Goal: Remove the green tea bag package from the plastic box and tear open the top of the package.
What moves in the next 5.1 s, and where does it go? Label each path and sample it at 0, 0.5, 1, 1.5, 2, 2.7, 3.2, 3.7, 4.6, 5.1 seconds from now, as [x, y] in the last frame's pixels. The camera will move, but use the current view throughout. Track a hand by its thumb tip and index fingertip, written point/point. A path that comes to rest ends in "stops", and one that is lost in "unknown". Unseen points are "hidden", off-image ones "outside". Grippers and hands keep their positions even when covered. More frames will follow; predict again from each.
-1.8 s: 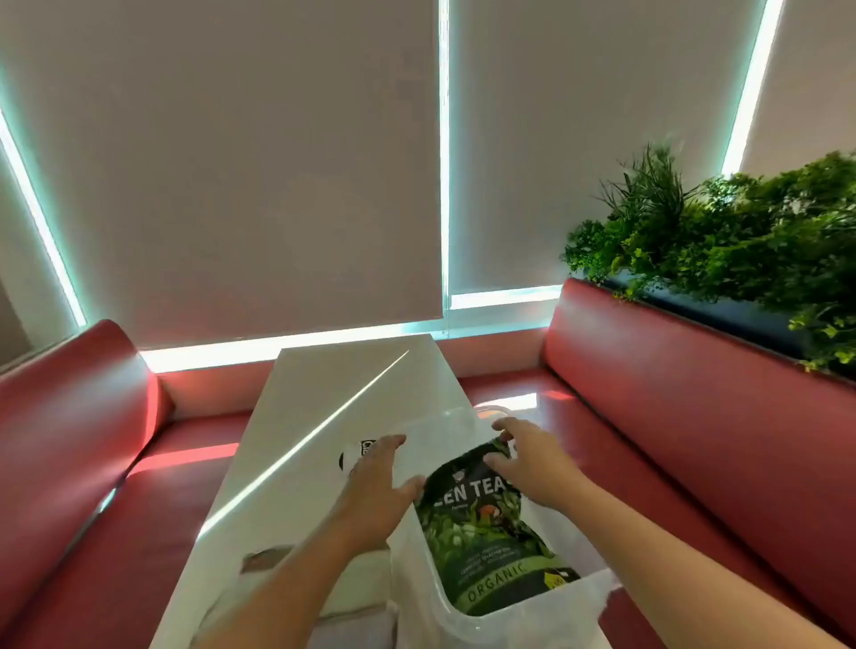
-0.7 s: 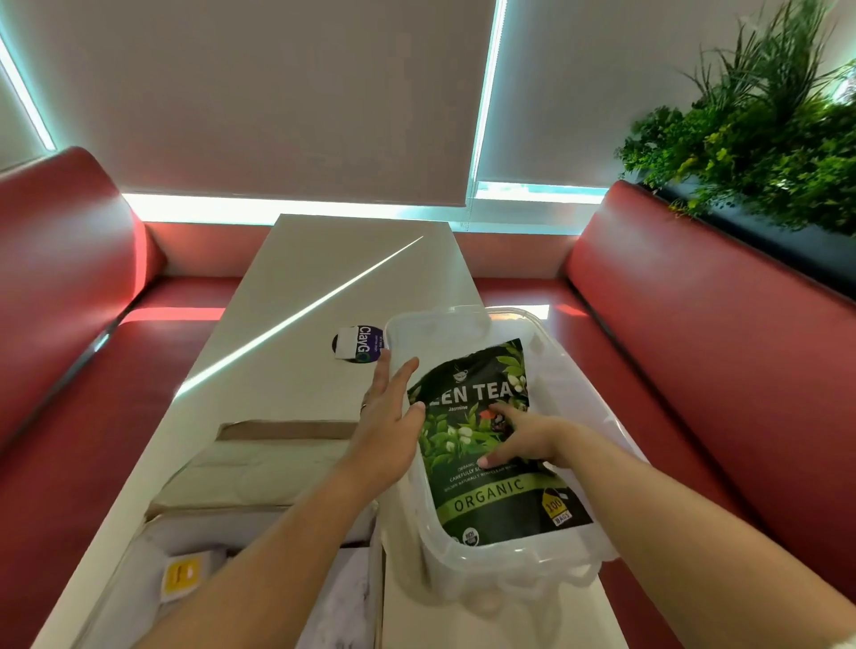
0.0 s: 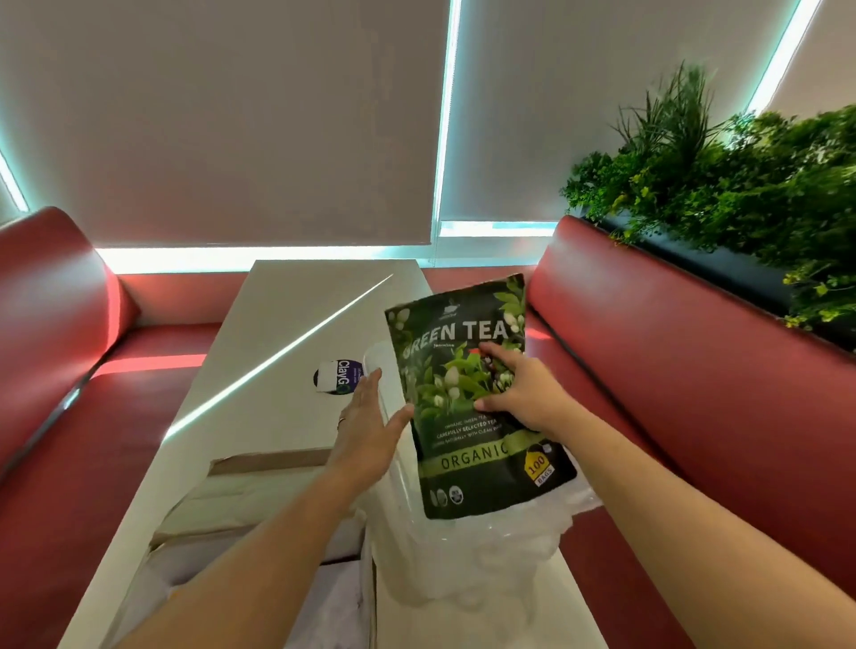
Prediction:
green tea pouch: [472, 399] [477, 422] outside outside outside outside outside outside outside outside
left hand: [411, 401]/[377, 363] [354, 274]/[355, 252] [355, 625]/[365, 616] [433, 603]/[453, 618] [475, 624]/outside [486, 624]/outside [472, 622]/outside [482, 605]/outside [374, 566]/[387, 609] [371, 605]/[326, 643]
right hand: [474, 409]/[479, 344] [539, 473]/[548, 340] [505, 635]/[511, 602] [446, 641]/outside outside outside outside outside [579, 644]/outside [606, 614]/outside

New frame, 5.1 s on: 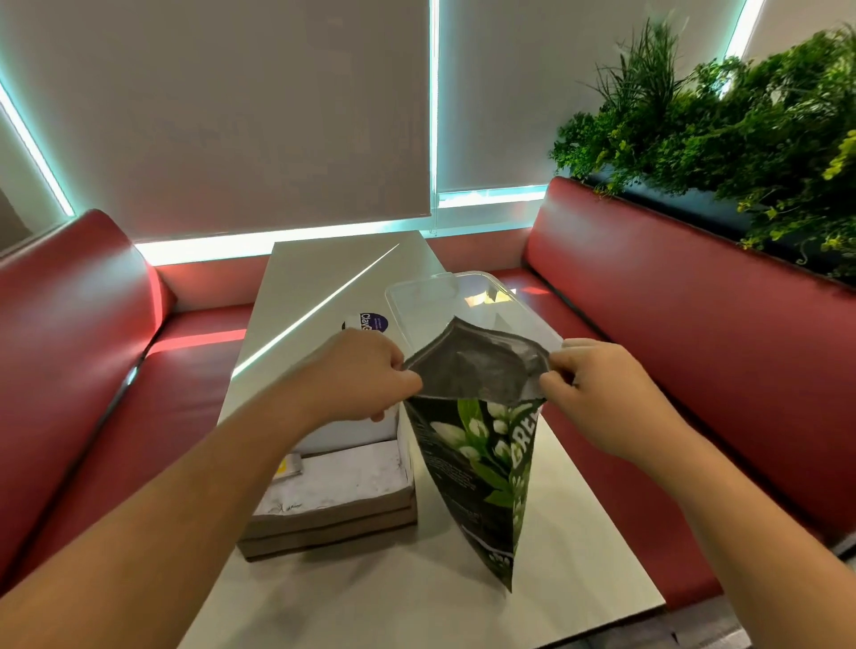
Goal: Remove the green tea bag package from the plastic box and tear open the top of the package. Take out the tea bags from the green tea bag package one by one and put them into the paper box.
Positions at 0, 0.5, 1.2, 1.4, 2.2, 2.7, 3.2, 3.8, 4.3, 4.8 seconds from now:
green tea pouch: [479, 439] [503, 438] [526, 436] [534, 437] [380, 377] [286, 336] [292, 384] [300, 313] [290, 268] [274, 270]
left hand: [412, 378]/[390, 394] [446, 365]/[458, 352] [476, 400]/[516, 381] [481, 399]/[525, 376] [282, 297]/[355, 262] [198, 297]/[241, 239] [185, 379]/[216, 303] [195, 329]/[208, 264] [190, 301]/[204, 243] [160, 301]/[181, 246]
right hand: [546, 373]/[571, 400] [548, 349]/[567, 367] [555, 400]/[531, 378] [566, 416]/[525, 396] [436, 447]/[429, 411] [352, 335]/[334, 357] [352, 345]/[337, 352] [350, 250]/[344, 263] [350, 212]/[344, 223] [333, 213]/[328, 224]

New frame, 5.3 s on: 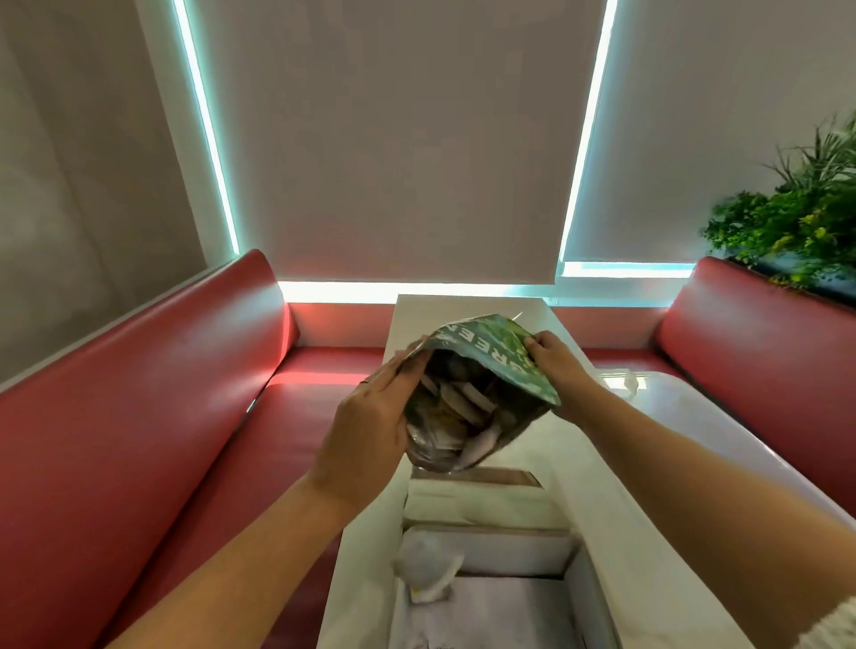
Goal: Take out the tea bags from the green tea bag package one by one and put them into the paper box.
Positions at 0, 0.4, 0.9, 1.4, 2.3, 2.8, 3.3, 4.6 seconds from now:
green tea pouch: [476, 385] [483, 429] [479, 467] [481, 468] [479, 459] [483, 459] [483, 463] [473, 417]
tea bag with yellow tag: [428, 565] [425, 645] stops
white tea bag: hidden hidden hidden [483, 505] [519, 642] stops
small bunch of tea bags: hidden hidden hidden hidden hidden hidden [469, 490] [521, 618]
left hand: [395, 401]/[430, 340] [431, 435]/[448, 390] [440, 470]/[460, 420] [444, 475]/[472, 427] [443, 475]/[473, 429] [450, 472]/[479, 424] [445, 471]/[476, 422] [446, 441]/[472, 392]
right hand: [525, 337]/[518, 348] [521, 399]/[511, 401] [520, 447]/[508, 437] [496, 517]/[480, 505] [461, 509]/[456, 475] [470, 501]/[461, 476] [493, 544]/[477, 518] [513, 479]/[527, 407]

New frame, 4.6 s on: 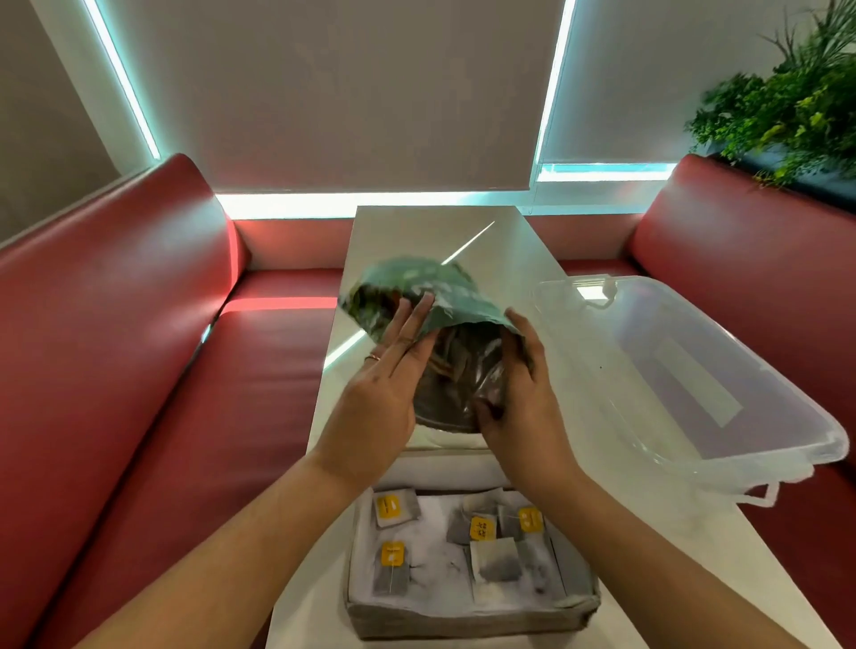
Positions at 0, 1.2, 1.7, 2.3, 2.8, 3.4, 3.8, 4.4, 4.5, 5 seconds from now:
green tea pouch: [435, 335] [425, 375] [426, 368] [433, 378] [432, 373] [430, 374] [430, 374] [435, 385] [436, 385] [435, 374]
tea bag with yellow tag: hidden hidden hidden [456, 425] [477, 580] stops
tea bag with yellow tag: hidden hidden hidden hidden hidden hidden [428, 428] [467, 518] [459, 524] [459, 524]
left hand: [401, 364]/[431, 304] [401, 395]/[409, 328] [408, 393]/[419, 329] [405, 402]/[421, 336] [405, 408]/[423, 341] [405, 409]/[425, 344] [408, 409]/[428, 342] stops
right hand: [482, 400]/[499, 320] [466, 435]/[456, 365] [447, 441]/[412, 437] [469, 457]/[463, 450] [422, 449]/[421, 400] [413, 453]/[414, 428] [430, 448]/[424, 440] [465, 512]/[456, 502] [466, 500]/[454, 481] [446, 437]/[438, 439]

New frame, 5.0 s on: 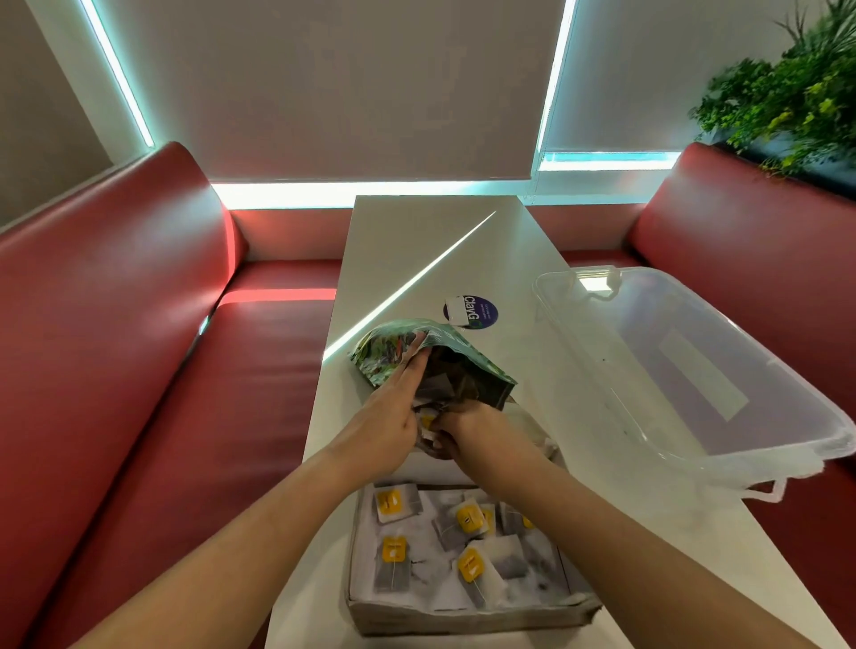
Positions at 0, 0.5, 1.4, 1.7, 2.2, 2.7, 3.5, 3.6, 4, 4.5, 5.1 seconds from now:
green tea pouch: [436, 368] [434, 376] [437, 365] [438, 372] [440, 381] [430, 377] [428, 305] [430, 279] [432, 334] [426, 367] [428, 368]
tea bag with yellow tag: [431, 423] [459, 520] [462, 552] stops
bunch of white tea bags: hidden hidden hidden [453, 411] [418, 525] [411, 519] stops
left hand: [413, 404]/[431, 335] [411, 398]/[427, 334] [415, 395]/[431, 329] [415, 398]/[433, 330] [414, 399]/[430, 334] [399, 399]/[413, 334] [402, 355]/[430, 287] [406, 348]/[434, 279] [405, 373]/[428, 299] [410, 403]/[420, 332] [412, 399]/[422, 330]
right hand: [447, 431]/[439, 434] [479, 507]/[467, 489] [455, 415]/[443, 402] [498, 479]/[465, 435] [444, 557]/[435, 489] [480, 434]/[484, 382] [457, 389]/[494, 317] [465, 383]/[500, 311] [459, 412]/[484, 335] [470, 430]/[448, 385] [462, 435]/[451, 422]

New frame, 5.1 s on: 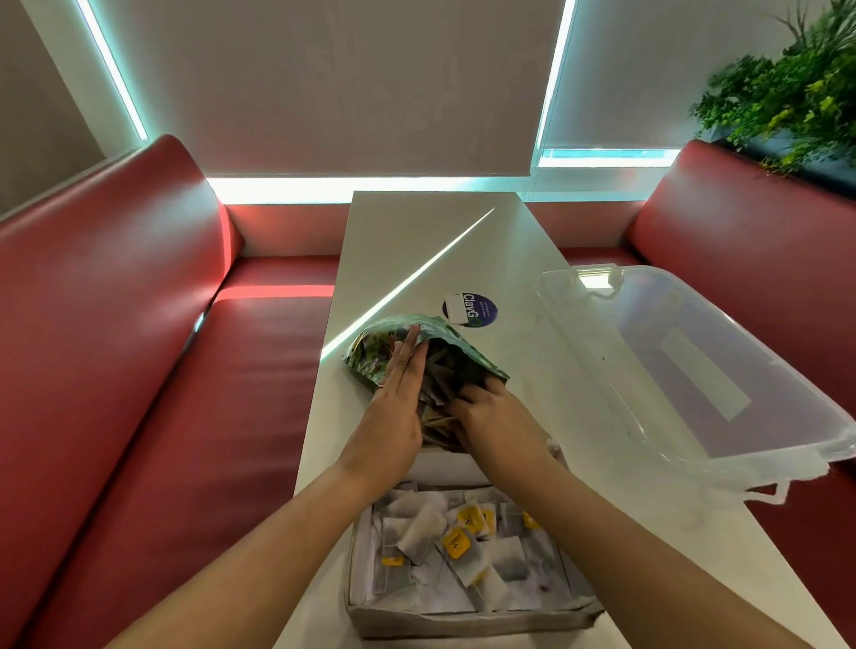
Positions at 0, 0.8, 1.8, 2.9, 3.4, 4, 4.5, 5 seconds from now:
green tea pouch: [429, 368] [433, 370] [431, 368] [422, 362] [429, 368] [435, 366] [439, 297] [434, 283]
bunch of tea bags with yellow tags: [444, 426] [437, 543] stops
tea bag with yellow tag: hidden [451, 417] [448, 427] [500, 514] stops
bunch of white tea bags: hidden hidden hidden hidden [455, 426] [470, 530] stops
left hand: [412, 399]/[423, 330] [410, 398]/[422, 331] [407, 399]/[419, 329] [412, 397]/[424, 326] [405, 390]/[417, 321] [413, 393]/[432, 323] [434, 358]/[457, 286] [412, 352]/[446, 290]
right hand: [462, 436]/[451, 423] [473, 466]/[475, 413] [470, 438]/[454, 425] [422, 415]/[416, 383] [478, 465]/[454, 444] [442, 445]/[456, 378] [440, 395]/[476, 333] [439, 387]/[474, 336]

